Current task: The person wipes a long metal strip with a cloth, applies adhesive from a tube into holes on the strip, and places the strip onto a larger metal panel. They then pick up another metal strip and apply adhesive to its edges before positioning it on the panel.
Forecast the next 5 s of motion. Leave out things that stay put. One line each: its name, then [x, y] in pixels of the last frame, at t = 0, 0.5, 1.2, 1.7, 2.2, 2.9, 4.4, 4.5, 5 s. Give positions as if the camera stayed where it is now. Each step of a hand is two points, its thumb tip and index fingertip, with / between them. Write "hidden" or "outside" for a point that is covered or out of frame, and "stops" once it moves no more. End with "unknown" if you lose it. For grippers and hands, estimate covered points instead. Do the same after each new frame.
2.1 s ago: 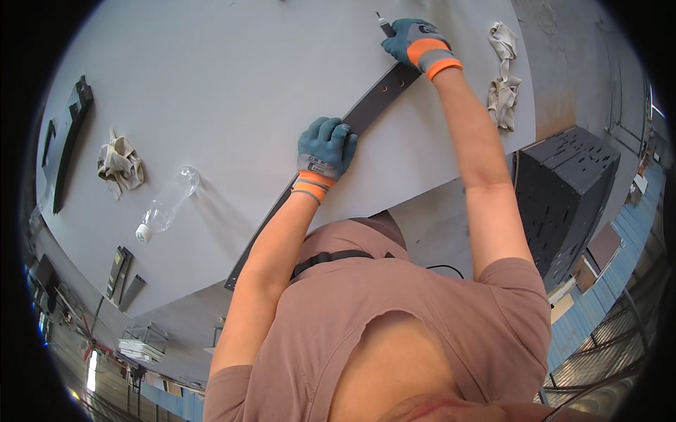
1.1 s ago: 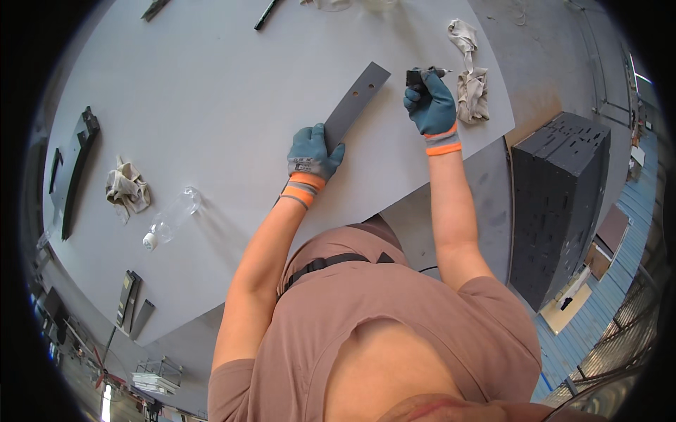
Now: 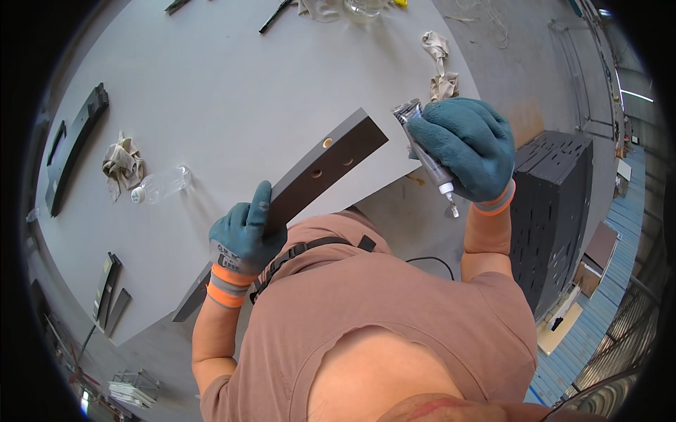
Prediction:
long dark gray strip with holes: [283, 200] [279, 206] [281, 194] [278, 184] [274, 175] [298, 169] [320, 238] [328, 246] [421, 269]
adhesive tube with white nozzle: [427, 153] [441, 99] [398, 96] [326, 87] hidden hidden hidden hidden hidden
left hand: [267, 219]/[267, 178] [287, 220]/[278, 171] [287, 208]/[278, 167] [278, 203]/[264, 171] [276, 188]/[263, 156] [301, 183]/[288, 149] [276, 263]/[259, 242] [277, 260]/[268, 239] [411, 282]/[436, 275]
right hand: [419, 138]/[411, 125] [424, 103]/[418, 88] [392, 93]/[383, 85] [316, 84]/[320, 91] [313, 36]/[312, 36] [406, 113]/[422, 103] [507, 209]/[492, 195] [510, 227]/[497, 214] [516, 294]/[513, 284]

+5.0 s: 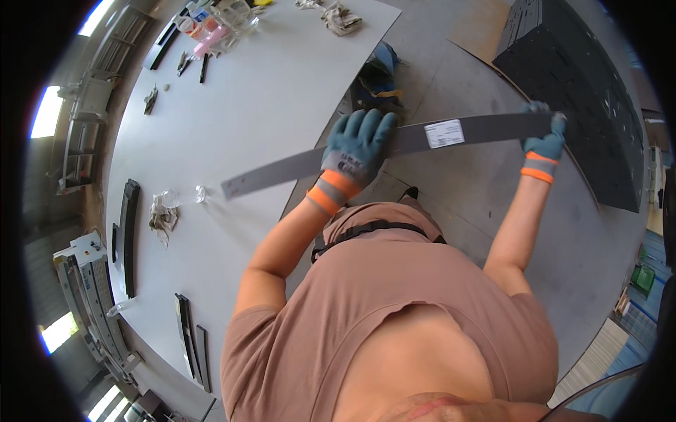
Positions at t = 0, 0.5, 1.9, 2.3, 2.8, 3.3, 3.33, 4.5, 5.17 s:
long dark gray strip with holes: [401, 139] [516, 139] [544, 119] [564, 115] [595, 123] [603, 130] [603, 130] [619, 136] [608, 113]
left hand: [380, 146]/[388, 115] [371, 86]/[372, 78] [457, 33]/[460, 35] [497, 28]/[496, 30] [593, 104]/[601, 97] [600, 121]/[606, 116] [601, 121]/[606, 116] [617, 130]/[619, 125] [605, 106]/[605, 101]
right hand: [559, 116]/[545, 107] [607, 204]/[600, 192] [600, 196]/[597, 191] [609, 201]/[604, 195] [618, 207]/[615, 201] [625, 199]/[621, 193] [625, 198]/[622, 192] [628, 170]/[634, 163] [620, 143]/[622, 137]

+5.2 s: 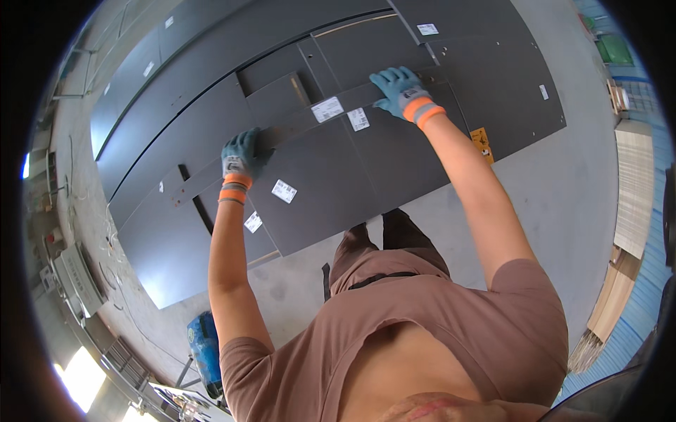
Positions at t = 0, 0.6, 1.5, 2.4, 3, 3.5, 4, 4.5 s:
long dark gray strip with holes: [290, 126] [299, 108] stops
left hand: [269, 149]/[260, 131] [276, 128]/[272, 113] [262, 130]/[265, 114] [233, 167]/[212, 170] [330, 230]/[336, 223] [329, 225]/[335, 222] [307, 240]/[309, 250] [298, 243]/[305, 237]
right hand: [379, 104]/[374, 76] [376, 85]/[375, 66] [382, 79]/[380, 65] [382, 70]/[377, 59] [318, 103]/[308, 84] [311, 104]/[302, 85] [346, 152]/[336, 129] [338, 175]/[329, 149]

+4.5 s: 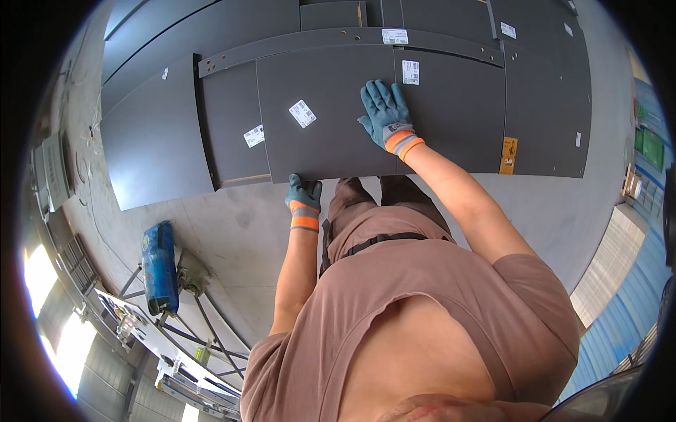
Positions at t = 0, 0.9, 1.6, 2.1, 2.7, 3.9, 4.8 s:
square dark gray panel with white label: [327, 112] [311, 126] [284, 137] [301, 122] [313, 114] [326, 113] [328, 113]
left hand: [290, 173]/[299, 170] [274, 185]/[278, 180] [237, 161]/[234, 162] [253, 110]/[234, 110] [273, 97]/[246, 92] [278, 94]/[251, 89] [274, 101]/[247, 98]
right hand: [361, 119]/[363, 90] [338, 71]/[345, 53] [342, 114]/[356, 101] [358, 145]/[370, 117] [365, 162]/[374, 126] [383, 175]/[389, 129] [393, 171]/[391, 132]

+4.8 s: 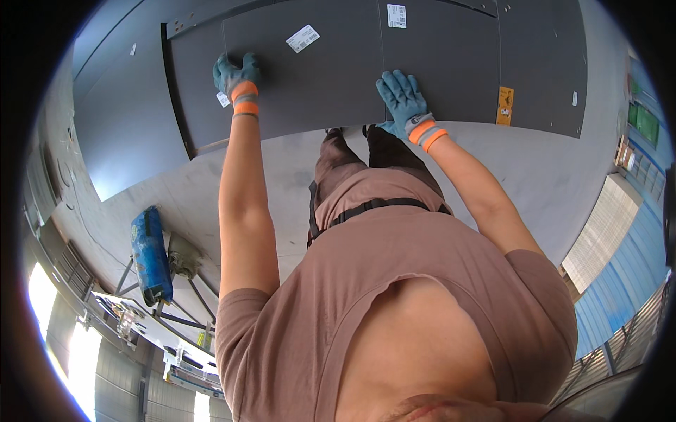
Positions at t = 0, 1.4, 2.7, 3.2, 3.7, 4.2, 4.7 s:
square dark gray panel with white label: [306, 63] [311, 78] [315, 64] [309, 66] stops
left hand: [247, 58]/[219, 60] [311, 115]/[320, 118] [340, 113]/[330, 116] [314, 112]/[326, 118] [308, 116]/[319, 121] stops
right hand: [380, 123]/[377, 80] [390, 107]/[391, 105] [380, 115]/[356, 90] [375, 117]/[354, 92] [391, 124]/[382, 82] [379, 125]/[371, 87] [380, 125]/[372, 87]

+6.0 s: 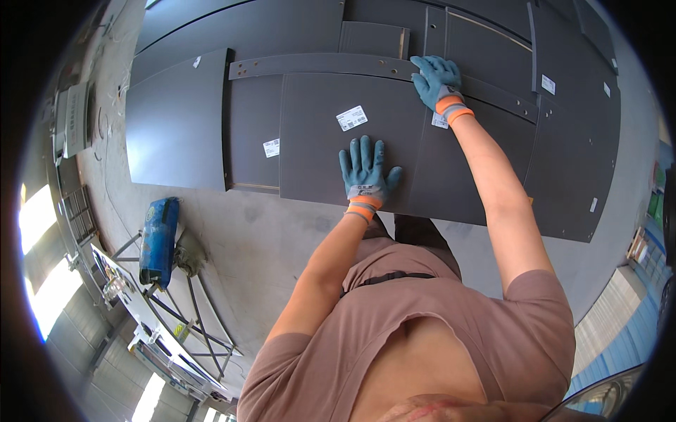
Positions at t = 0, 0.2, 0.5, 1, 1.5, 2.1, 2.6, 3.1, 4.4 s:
left hand: [397, 169]/[379, 142] [396, 169]/[380, 141] [394, 168]/[377, 141] [393, 167]/[375, 141] [391, 167]/[374, 141] [387, 165]/[372, 139] [442, 123]/[438, 87] unknown
right hand: [417, 76]/[415, 59] [419, 76]/[418, 61] [412, 76]/[413, 59] [406, 78]/[412, 59] [407, 79]/[411, 59] [464, 147]/[480, 135] [471, 201]/[493, 191] [469, 201]/[492, 190] [475, 231]/[491, 233]

